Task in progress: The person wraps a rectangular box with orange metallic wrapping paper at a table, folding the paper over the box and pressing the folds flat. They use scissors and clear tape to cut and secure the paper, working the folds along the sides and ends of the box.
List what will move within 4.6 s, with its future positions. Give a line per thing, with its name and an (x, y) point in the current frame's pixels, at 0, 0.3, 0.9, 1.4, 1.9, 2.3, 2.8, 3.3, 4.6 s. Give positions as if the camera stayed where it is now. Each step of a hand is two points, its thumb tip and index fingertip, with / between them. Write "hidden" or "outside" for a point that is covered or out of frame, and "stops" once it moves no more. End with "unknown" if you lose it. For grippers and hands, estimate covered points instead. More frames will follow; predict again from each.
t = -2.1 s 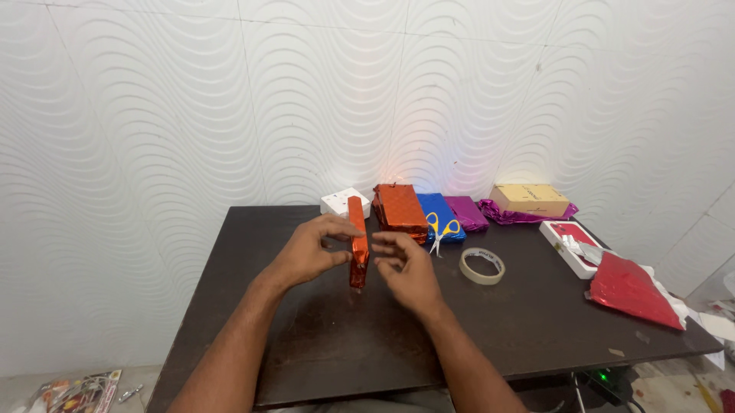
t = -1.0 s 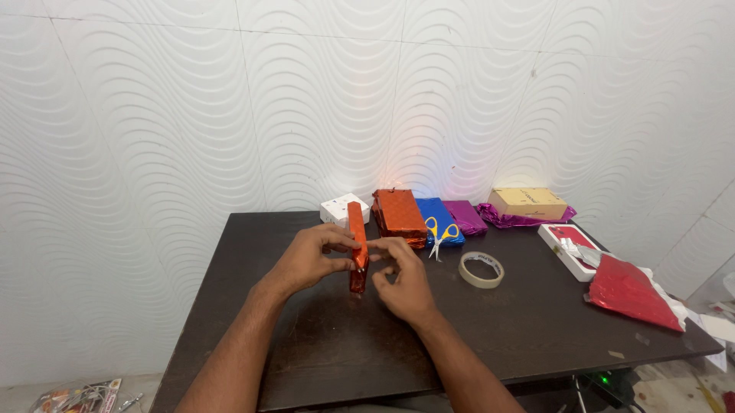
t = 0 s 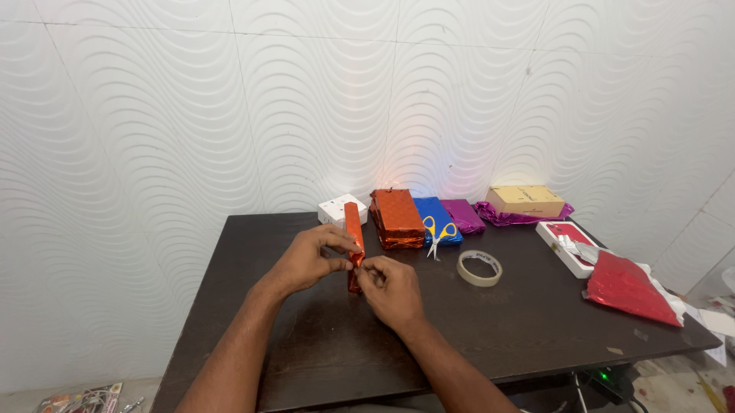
right hand: (359, 271)/(360, 267) (359, 271)/(363, 267) (362, 271)/(365, 268) (365, 268)/(369, 266) (365, 272)/(371, 265) (374, 260)/(372, 254) (361, 261)/(363, 253) (361, 265)/(365, 253) (350, 273)/(368, 259)

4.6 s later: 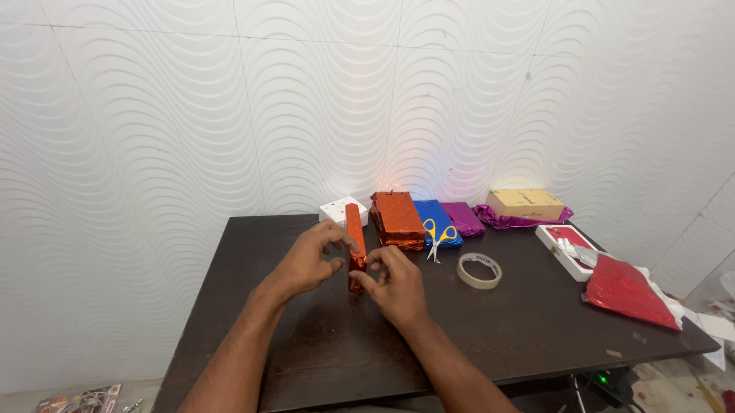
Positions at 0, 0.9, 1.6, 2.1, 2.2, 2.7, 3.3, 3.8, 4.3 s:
left hand: (345, 267)/(356, 254) (361, 264)/(358, 256) (360, 261)/(357, 260) (362, 264)/(360, 255) (363, 263)/(358, 256) (362, 260)/(356, 259) (360, 267)/(362, 256) (362, 261)/(358, 254) (357, 258)/(362, 245)
right hand: (352, 275)/(369, 261) (370, 259)/(370, 258) (360, 270)/(367, 259) (367, 263)/(366, 261) (367, 265)/(366, 261) (361, 269)/(368, 262) (363, 267)/(368, 265) (365, 271)/(374, 262) (364, 265)/(368, 261)

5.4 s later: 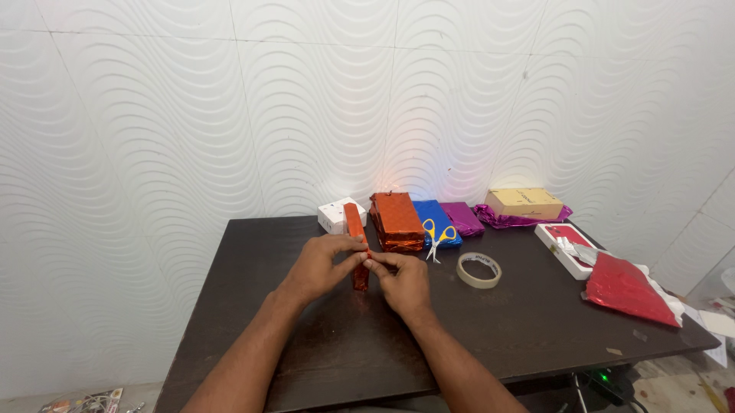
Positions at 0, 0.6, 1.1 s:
slim box wrapped in orange foil: (358, 245) (352, 246) (339, 251)
left hand: (362, 257)/(365, 245) (358, 262)/(359, 241) (332, 279)/(332, 266)

